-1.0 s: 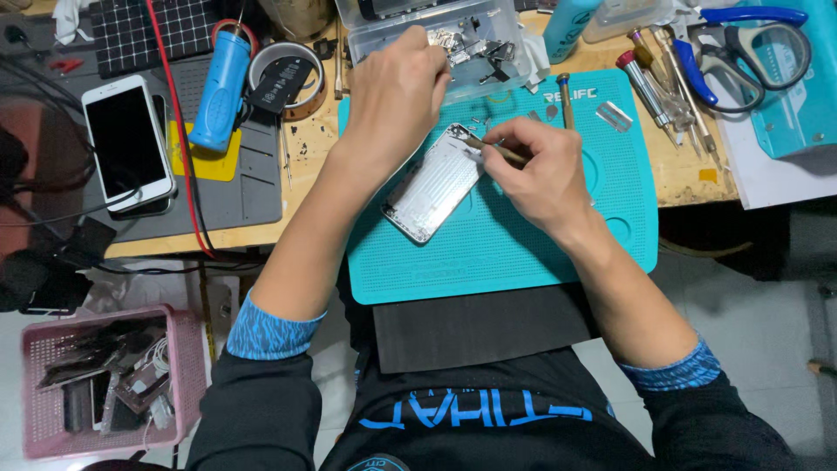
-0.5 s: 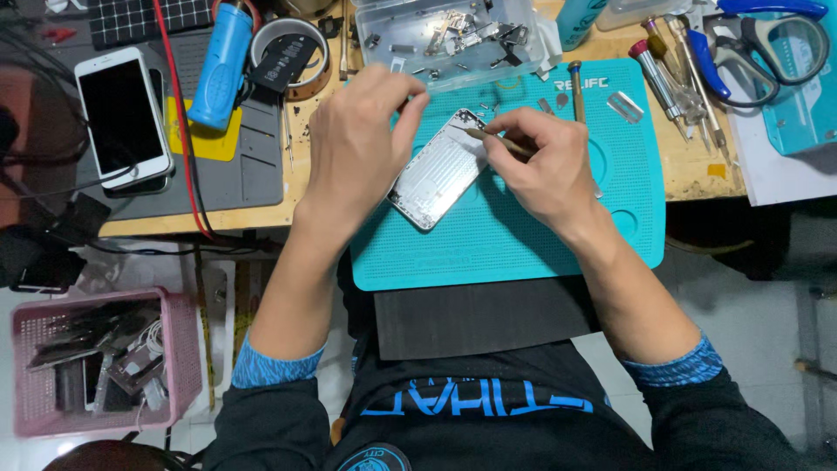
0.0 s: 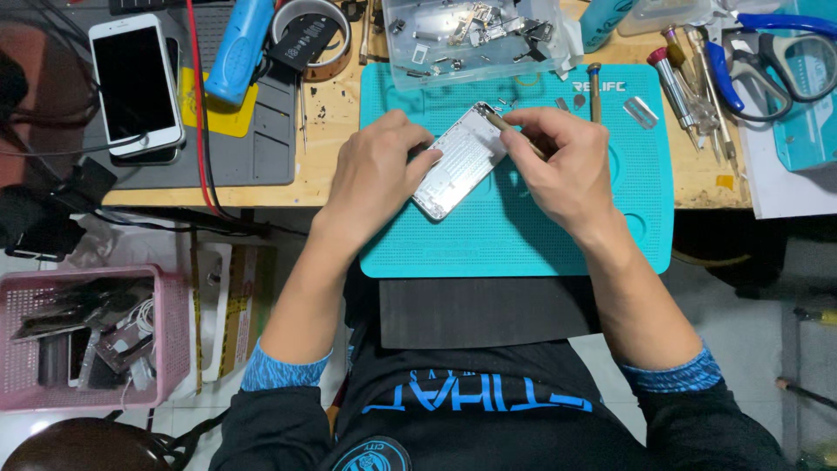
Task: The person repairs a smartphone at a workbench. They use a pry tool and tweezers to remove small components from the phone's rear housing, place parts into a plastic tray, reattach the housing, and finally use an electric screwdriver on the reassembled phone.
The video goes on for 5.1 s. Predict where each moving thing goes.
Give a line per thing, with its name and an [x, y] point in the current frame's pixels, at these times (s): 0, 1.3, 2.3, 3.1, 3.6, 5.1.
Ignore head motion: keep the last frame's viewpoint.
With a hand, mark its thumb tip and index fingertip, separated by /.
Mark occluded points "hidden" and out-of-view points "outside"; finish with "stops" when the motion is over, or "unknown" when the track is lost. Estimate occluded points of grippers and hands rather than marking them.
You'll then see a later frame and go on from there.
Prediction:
silver phone rear housing: [458, 161] [488, 127] [478, 124] [450, 107] [486, 165] [461, 150]
brass precision screwdriver: [515, 135] [577, 100] [587, 111] [562, 115] [564, 123] [531, 132]
left hand: [435, 155]/[426, 145] [420, 118]/[447, 86] [421, 138]/[433, 131] [421, 127]/[435, 108] [456, 153]/[476, 141] [461, 142]/[447, 105]
right hand: [508, 134]/[509, 119] [566, 103]/[564, 128] [559, 115]/[560, 126] [543, 117]/[535, 142] [528, 133]/[526, 138] [507, 137]/[499, 148]

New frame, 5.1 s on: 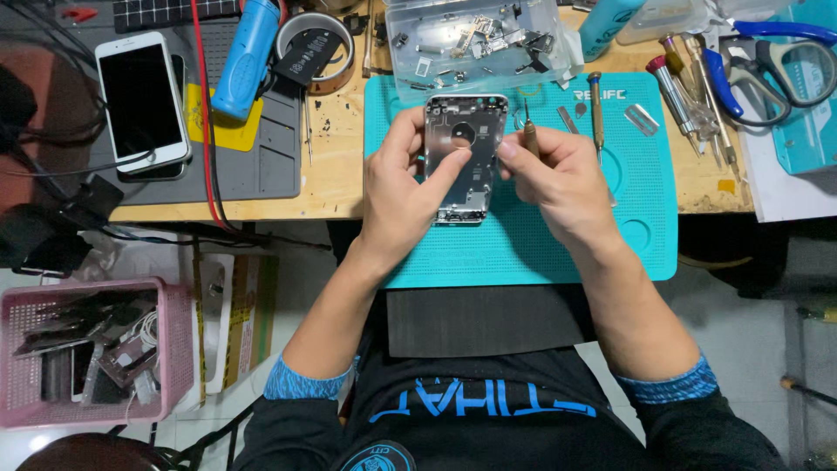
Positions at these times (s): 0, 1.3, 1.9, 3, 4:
silver phone rear housing: [463, 160] [457, 173] [471, 144] [450, 163] [451, 136]
brass precision screwdriver: [531, 140] [519, 141] [527, 134] [522, 143] [535, 162]
left hand: [463, 151]/[448, 115] [447, 139]/[457, 116] [494, 200]/[481, 117] [436, 131]/[460, 134] [455, 148]/[456, 106]
right hand: [508, 145]/[500, 156] [500, 148]/[493, 166] [508, 140]/[501, 155] [488, 155]/[494, 158] [569, 47]/[582, 39]

